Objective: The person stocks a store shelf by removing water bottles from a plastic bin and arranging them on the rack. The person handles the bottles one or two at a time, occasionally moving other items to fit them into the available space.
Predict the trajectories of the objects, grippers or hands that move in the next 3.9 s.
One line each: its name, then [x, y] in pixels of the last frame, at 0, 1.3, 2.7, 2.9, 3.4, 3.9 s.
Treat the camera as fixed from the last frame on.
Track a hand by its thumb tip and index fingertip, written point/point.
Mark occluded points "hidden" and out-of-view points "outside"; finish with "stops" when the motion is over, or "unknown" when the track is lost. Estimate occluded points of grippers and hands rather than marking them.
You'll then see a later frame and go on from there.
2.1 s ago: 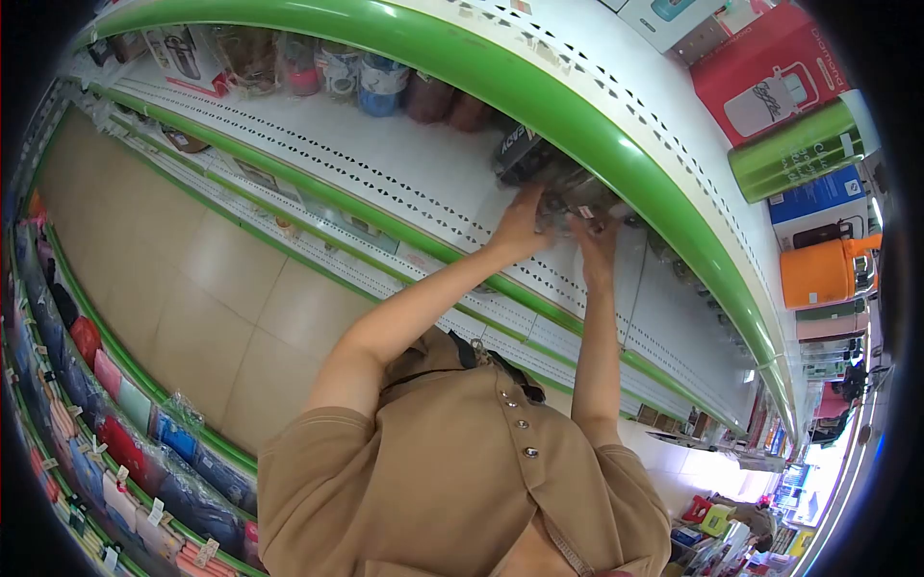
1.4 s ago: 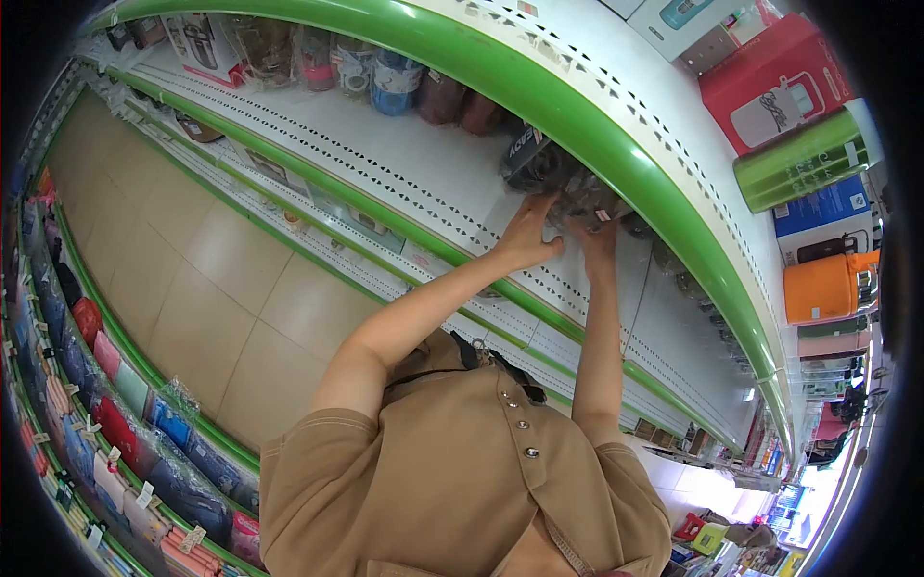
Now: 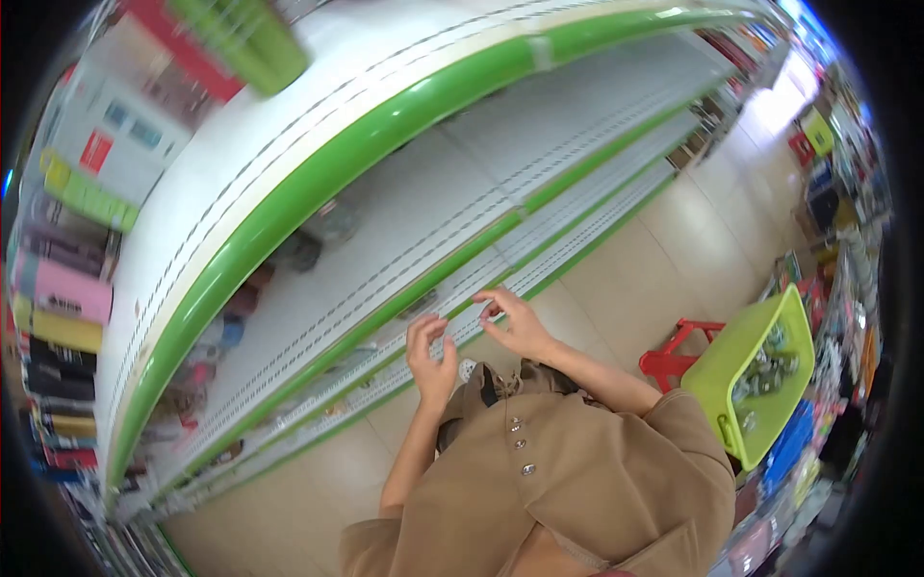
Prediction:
smoky bottle with black lid and lettered strap: hidden [817, 349] [840, 348] [851, 349] [841, 315] [817, 279]
left hand: [447, 338]/[443, 324] [743, 281]/[746, 280] [770, 288]/[771, 289] [777, 300]/[780, 301] [801, 300]/[801, 305] [803, 260]/[795, 267]
right hand: [485, 323]/[479, 298] [747, 327]/[754, 323] [800, 359]/[809, 379] [806, 381]/[808, 405] [794, 346]/[788, 331] [780, 365]/[785, 385]

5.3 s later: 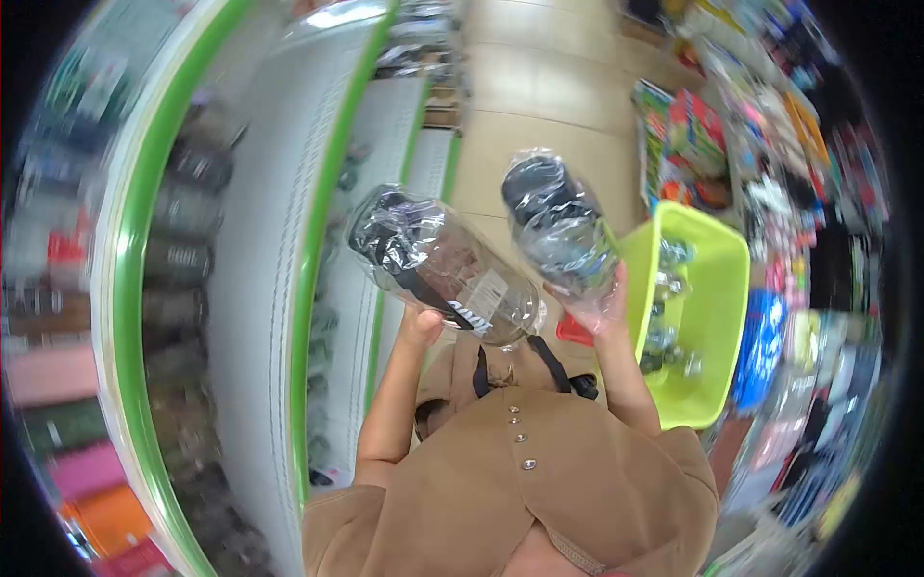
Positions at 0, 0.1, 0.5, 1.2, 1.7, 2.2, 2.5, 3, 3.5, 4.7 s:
smoky bottle with black lid and lettered strap: [443, 268] [394, 296] [339, 452] outside outside [233, 570] outside [227, 562] [231, 565] [241, 567]
dark blue-gray bottle with black lid: [560, 231] [516, 239] [419, 274] [322, 465] [238, 510] [219, 500] [213, 482] [214, 501] stops
left hand: [434, 316]/[434, 257] [410, 338]/[407, 281] [390, 435]/[363, 396] [347, 564]/[322, 541] [262, 564]/[248, 555] [245, 548]/[234, 558] [250, 549]/[251, 573] [245, 535]/[240, 553] [250, 537]/[243, 557] [259, 552]/outside
right hand: [626, 260]/[579, 236] [584, 249]/[539, 238] [480, 265]/[450, 265] [375, 481]/[332, 452] [285, 521]/[250, 493] [263, 507]/[226, 489] [254, 486]/[216, 465] [247, 509]/[206, 475] stops

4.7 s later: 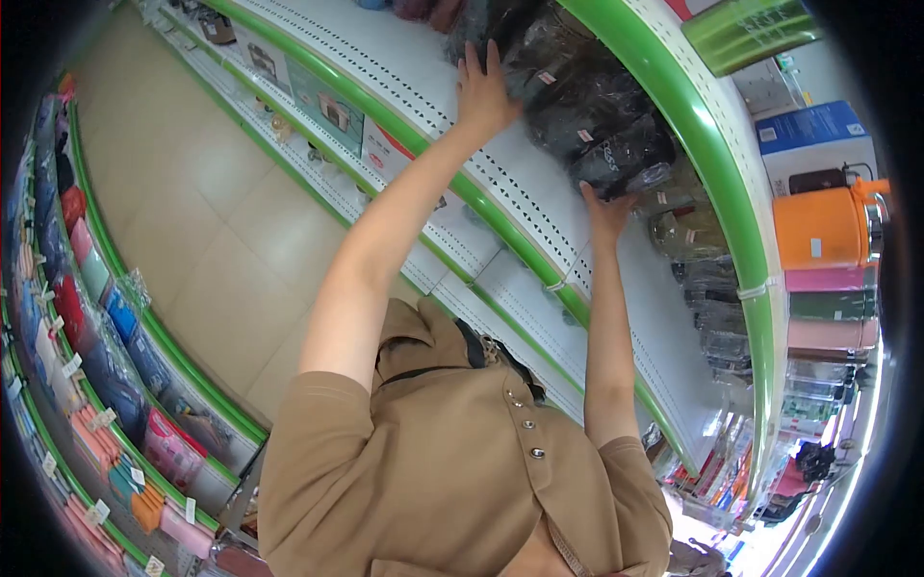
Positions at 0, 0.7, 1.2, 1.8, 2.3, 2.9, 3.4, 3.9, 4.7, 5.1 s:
clear teal bottle with teal lid: hidden hidden hidden [474, 558] [474, 558] [470, 556] outside [551, 544] [536, 549] [554, 530]
tall clear beige-tinted bottle: hidden hidden hidden [450, 552] [450, 552] [450, 552] [450, 552] [448, 547] outside [525, 559]
left hand: [521, 107]/[493, 41] [520, 296]/[530, 254] [521, 396]/[537, 387] [529, 520]/[539, 517] [516, 549]/[518, 551] [548, 542]/[547, 542] outside/[525, 573] [565, 547]/[552, 533] [557, 544]/[535, 540] [571, 521]/[549, 518]
right hand: [581, 184]/[636, 190] [595, 242]/[641, 242] [541, 425]/[566, 421] [506, 551]/[510, 558] [473, 558]/[456, 558] [482, 555]/[452, 549] outside [464, 546]/[432, 544] outside [513, 567]/[517, 556]

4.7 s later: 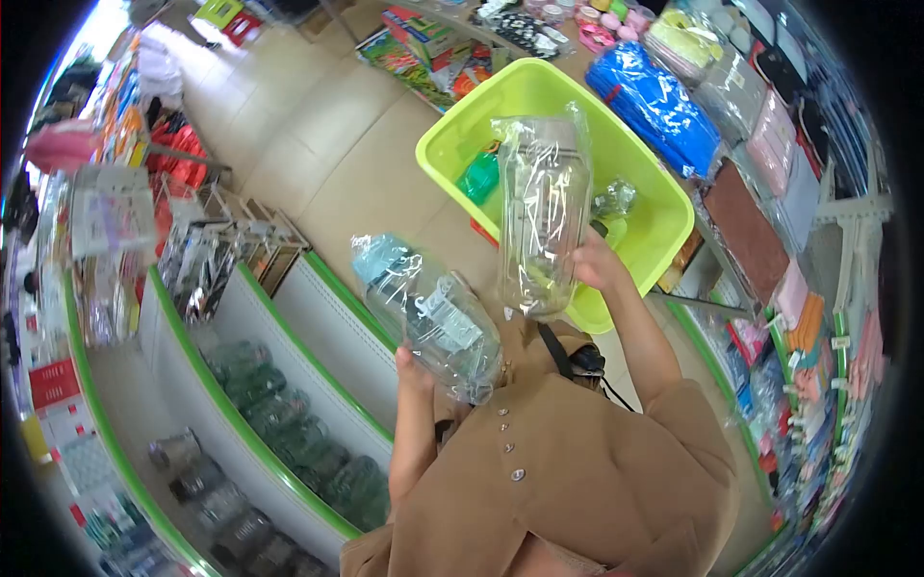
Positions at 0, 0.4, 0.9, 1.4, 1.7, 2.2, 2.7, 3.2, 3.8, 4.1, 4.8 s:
clear teal bottle with teal lid: [429, 319] [421, 424] [393, 565] outside outside outside outside outside outside outside outside
tall clear beige-tinted bottle: [543, 213] [456, 326] [351, 526] outside outside outside outside outside stops
left hand: [398, 352]/[422, 310] [408, 459]/[418, 400] outside/[389, 538] outside outside outside outside outside outside outside outside
right hand: [570, 252]/[549, 210] [495, 357]/[462, 299] [386, 531]/[348, 486] outside outside outside outside outside outside outside outside

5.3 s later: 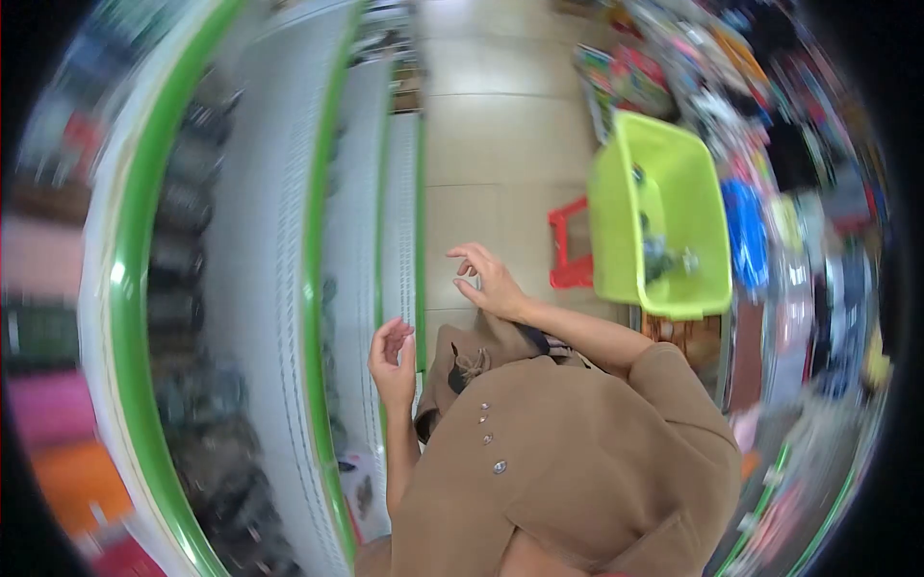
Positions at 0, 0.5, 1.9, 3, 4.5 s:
clear olive bottle with olive lid: [684, 263] [684, 263] [701, 226] [588, 169] [501, 304]
clear bottle with light blue lid and strap: hidden [669, 228] hidden [632, 243] [599, 172]
left hand: [408, 338]/[399, 323] [560, 239]/[556, 222] [693, 215]/[687, 202] [605, 168]/[592, 158] [527, 340]/[496, 295]
right hand: [463, 284]/[456, 258] [657, 243]/[668, 242] [730, 253]/[728, 251] [632, 227]/[650, 259] [648, 198]/[604, 153]

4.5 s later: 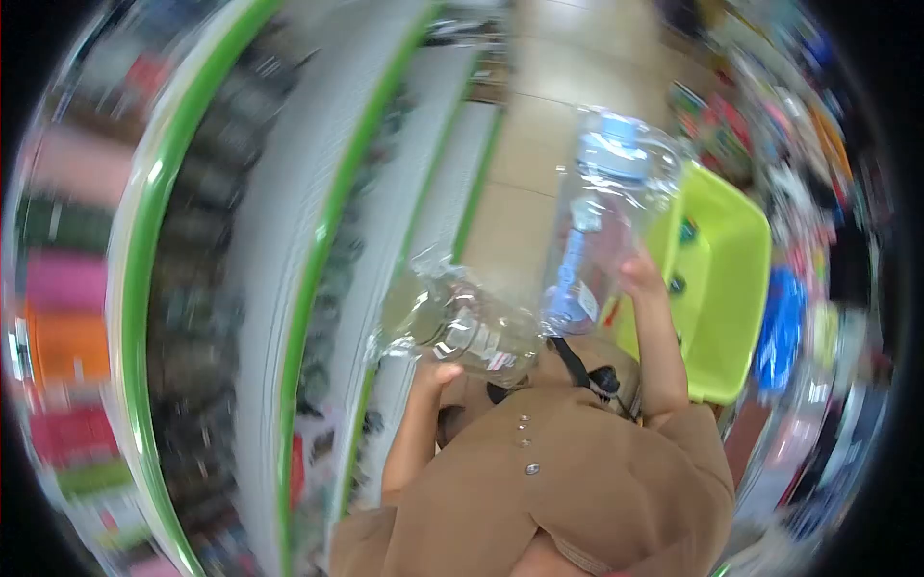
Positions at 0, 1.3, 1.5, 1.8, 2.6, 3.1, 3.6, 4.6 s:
clear teal bottle with teal lid: [202, 314] [202, 314] [202, 314] [202, 314] [239, 314] [241, 315] [289, 140] [269, 191]
clear olive bottle with olive lid: [459, 326] [351, 423] [350, 418] [346, 418] [336, 425] [337, 420] [332, 384] [345, 404]
clear bottle with light blue lid and strap: [602, 224] [264, 221] [261, 226] [263, 224] [278, 237] [278, 237] [278, 237] [260, 242]
left hand: [455, 368]/[453, 316] [362, 453]/[336, 426] [363, 449]/[336, 422] [358, 446]/[327, 421] [351, 455]/[322, 430] [350, 450]/[325, 426] [342, 421]/[317, 392] [356, 432]/[328, 411]
right hand: [629, 266]/[604, 204] [232, 242]/[229, 177] [234, 245]/[226, 178] [243, 256]/[234, 185] [235, 330]/[210, 283] [261, 332]/[235, 261] [287, 169]/[304, 109] [258, 264]/[249, 205]

